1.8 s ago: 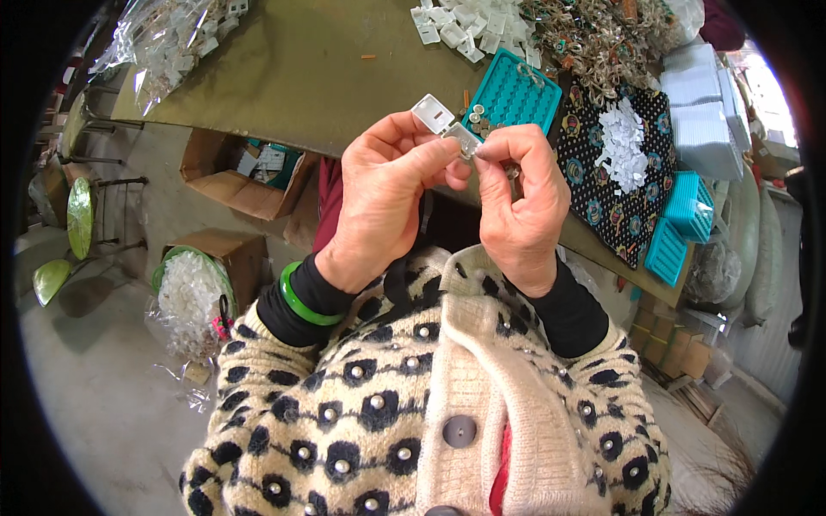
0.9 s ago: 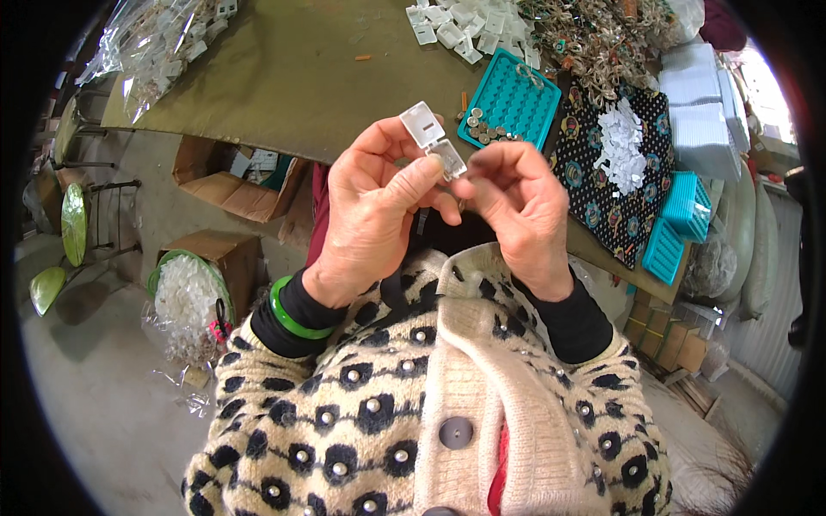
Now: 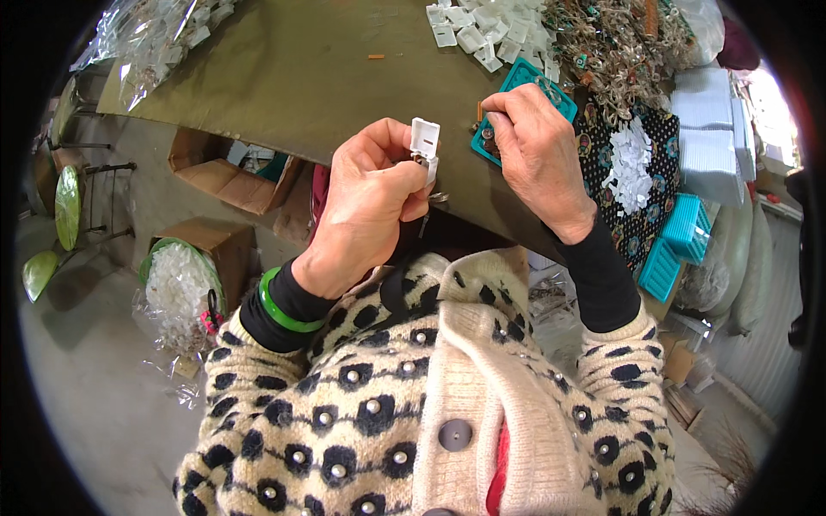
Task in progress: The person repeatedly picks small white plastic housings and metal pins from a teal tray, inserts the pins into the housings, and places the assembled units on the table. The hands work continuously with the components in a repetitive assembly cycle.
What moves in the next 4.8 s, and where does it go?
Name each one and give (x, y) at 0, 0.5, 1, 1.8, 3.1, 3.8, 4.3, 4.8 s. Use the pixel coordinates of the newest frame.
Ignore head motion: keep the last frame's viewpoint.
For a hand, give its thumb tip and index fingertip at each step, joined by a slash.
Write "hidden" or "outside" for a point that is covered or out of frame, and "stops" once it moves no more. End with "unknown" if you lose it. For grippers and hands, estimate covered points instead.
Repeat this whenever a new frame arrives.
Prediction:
white hinged plastic housing: (425, 148) (430, 145) (438, 144) (481, 146) (475, 129) (498, 142) (512, 157) (522, 170)
small circuit board with bundled wire: (419, 160) (425, 155) (432, 155) (474, 163) (472, 146) (486, 162) (504, 170) (512, 174)
silver button cell: hidden hidden hidden (488, 157) (479, 148) (495, 163) (506, 174) hidden
silver button cell: hidden hidden hidden hidden (493, 134) (502, 153) (508, 167) hidden
left hand: (428, 171)/(426, 149) (436, 166)/(433, 145) (442, 164)/(443, 142) (479, 177)/(478, 148) (456, 144)/(469, 124) (475, 165)/(477, 142) (491, 163)/(496, 151) (496, 169)/(499, 159)
right hand: (491, 123)/(493, 118) (489, 131)/(487, 128) (522, 115)/(520, 112) (502, 167)/(501, 153) (499, 142)/(509, 134) (496, 157)/(499, 134) (527, 145)/(527, 125) (516, 181)/(527, 156)

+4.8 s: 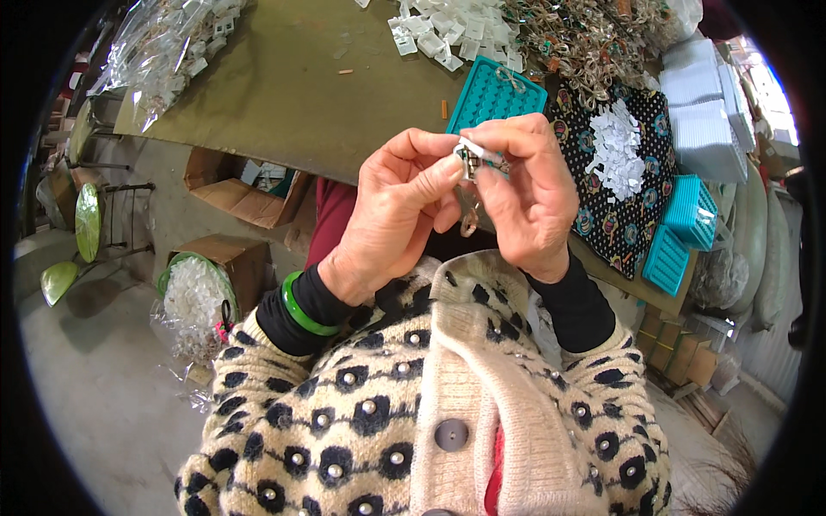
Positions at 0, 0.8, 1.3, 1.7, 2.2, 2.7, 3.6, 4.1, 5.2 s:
white hinged plastic housing: (478, 155) (462, 175) (449, 167) (446, 163) (473, 178) (472, 185) (454, 185) (447, 177) hidden
small circuit board with bundled wire: (511, 79) (511, 79) (511, 79) (511, 79) (511, 79) (511, 79) (511, 79) hidden (480, 147)
small white plastic tab: hidden hidden hidden hidden (577, 166) (493, 176) (464, 181) hidden hidden
left hand: (450, 156)/(456, 148) (437, 156)/(449, 167) (435, 164)/(427, 156) (438, 164)/(434, 140) (456, 170)/(470, 151) (456, 172)/(469, 161) (439, 167)/(447, 162) (433, 165)/(437, 161) (470, 130)/(474, 122)
right hand: (475, 167)/(477, 139) (436, 177)/(460, 157) (463, 192)/(474, 159) (590, 173)/(595, 166) (583, 170)/(584, 172) (499, 174)/(504, 171) (473, 183)/(472, 177) (513, 88)/(513, 77) (524, 148)/(515, 145)

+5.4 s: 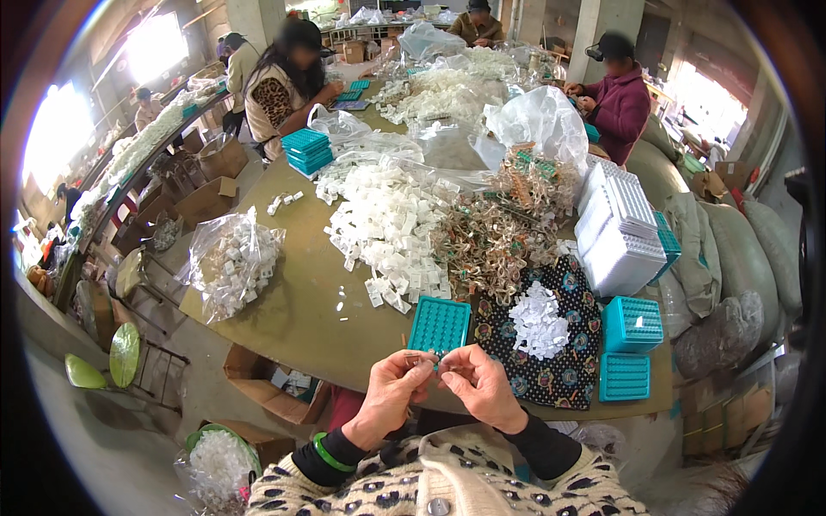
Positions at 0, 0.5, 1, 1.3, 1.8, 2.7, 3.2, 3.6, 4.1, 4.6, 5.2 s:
white hinged plastic housing: hidden hidden (414, 388) hidden hidden hidden (375, 349) (376, 356) (376, 365) (376, 375) (372, 380)
white hinged plastic housing: hidden hidden hidden hidden hidden (379, 300) (399, 337) (422, 358) (409, 350) (405, 354) (394, 358)
small circuit board with bundled wire: (438, 362) (459, 370) (449, 371) (443, 376) (414, 393) (420, 361) (430, 318) (432, 327) (427, 357) (417, 362) (407, 362)
left hand: (428, 361)/(433, 356) (458, 382)/(457, 368) (446, 381)/(445, 369) (429, 381)/(430, 376) (392, 387)/(397, 396) (375, 296)/(374, 279) (399, 339)/(398, 331) (414, 364)/(423, 353) (406, 365)/(407, 348) (402, 372)/(400, 355) (398, 370)/(388, 364)
right hand: (448, 370)/(446, 365) (466, 379)/(466, 375) (458, 382)/(456, 375) (451, 382)/(448, 379) (436, 392)/(436, 397) (423, 365)/(421, 362) (427, 318)/(424, 316) (433, 331)/(430, 325) (430, 362)/(433, 358) (418, 371)/(418, 368) (412, 373)/(412, 371)

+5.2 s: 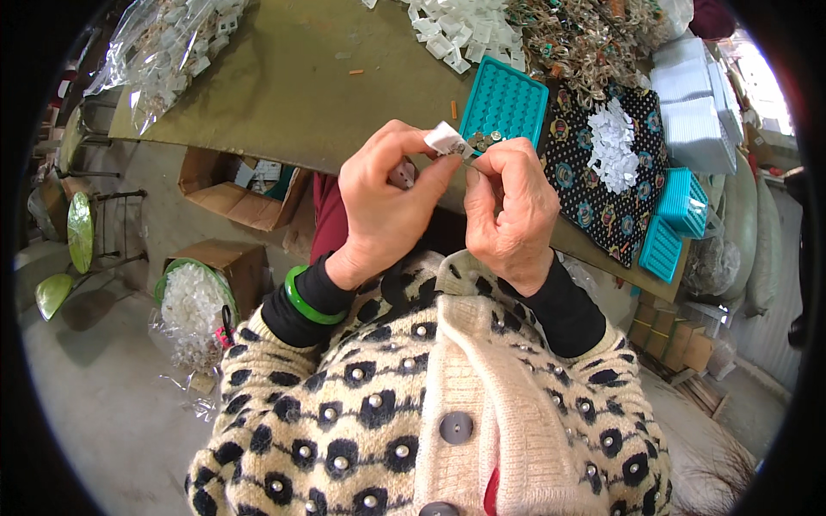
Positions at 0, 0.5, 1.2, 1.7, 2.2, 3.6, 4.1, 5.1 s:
white hinged plastic housing: (447, 141) (435, 139) (453, 139) (446, 131) (435, 134) (454, 170) (472, 149) (477, 148)
small circuit board with bundled wire: (461, 150) (445, 152) (459, 150) (459, 149) (445, 148) (446, 178) (464, 160) (474, 164)
silver button cell: hidden hidden hidden hidden hidden hidden (515, 150) (482, 158)
left hand: (450, 160)/(435, 148) (429, 145)/(435, 137) (443, 151)/(430, 120) (446, 148)/(428, 117) (432, 143)/(428, 128) (451, 189)/(449, 170) (466, 172)/(469, 150) (475, 178)/(473, 149)
right hand: (473, 169)/(483, 166) (463, 168)/(471, 171) (460, 176)/(468, 178) (470, 172)/(474, 174) (465, 166)/(471, 164) (519, 137)/(519, 129) (520, 157)/(520, 150) (495, 170)/(496, 156)

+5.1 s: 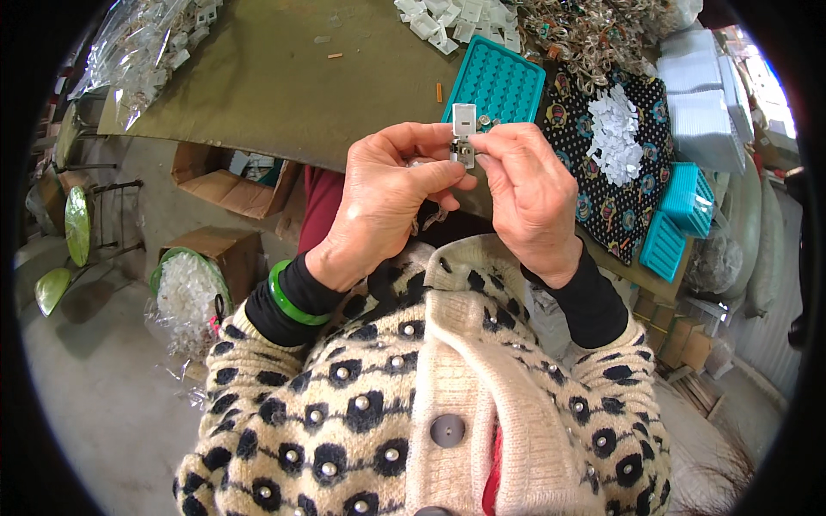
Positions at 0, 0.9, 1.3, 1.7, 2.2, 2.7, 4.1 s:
white hinged plastic housing: (463, 134) (434, 149) (455, 130) (471, 124) (473, 131) (479, 147) (474, 201)
small circuit board with bundled wire: (460, 151) (434, 166) (453, 152) (469, 140) (468, 147) (469, 165) hidden
silver button cell: hidden hidden (493, 127) (491, 130) (474, 144) hidden hidden
left hand: (460, 166)/(459, 135) (430, 161)/(437, 145) (452, 139)/(458, 135) (453, 139)/(467, 121) (452, 146)/(464, 131) (459, 168)/(464, 151) (454, 178)/(457, 176)
right hand: (483, 157)/(482, 143) (503, 134)/(498, 119) (500, 134)/(498, 127) (502, 134)/(506, 127) (483, 150)/(493, 140) (478, 159)/(479, 133) (459, 203)/(472, 171)

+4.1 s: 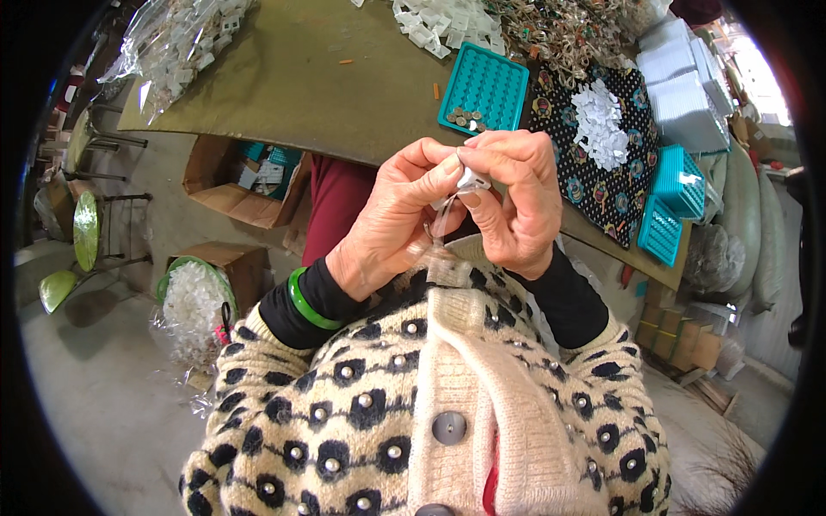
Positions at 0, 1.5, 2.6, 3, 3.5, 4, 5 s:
white hinged plastic housing: (471, 179) (486, 165) (463, 165) (454, 158) (444, 144) (444, 150) (417, 114)
small circuit board with bundled wire: hidden hidden hidden hidden hidden (585, 17) (467, 113)
small white plastic tab: hidden (544, 152) (470, 162) hidden hidden hidden hidden
left hand: (451, 159)/(454, 159) (471, 157)/(479, 144) (459, 154)/(461, 149) (443, 144)/(449, 136) (436, 131)/(444, 125) (439, 139)/(449, 131) (461, 104)/(461, 105)
right hand: (458, 184)/(467, 149) (553, 153)/(557, 151) (474, 172)/(482, 166) (472, 150)/(472, 144) (527, 63)/(524, 63) (595, 14)/(584, 15) (472, 105)/(475, 86)

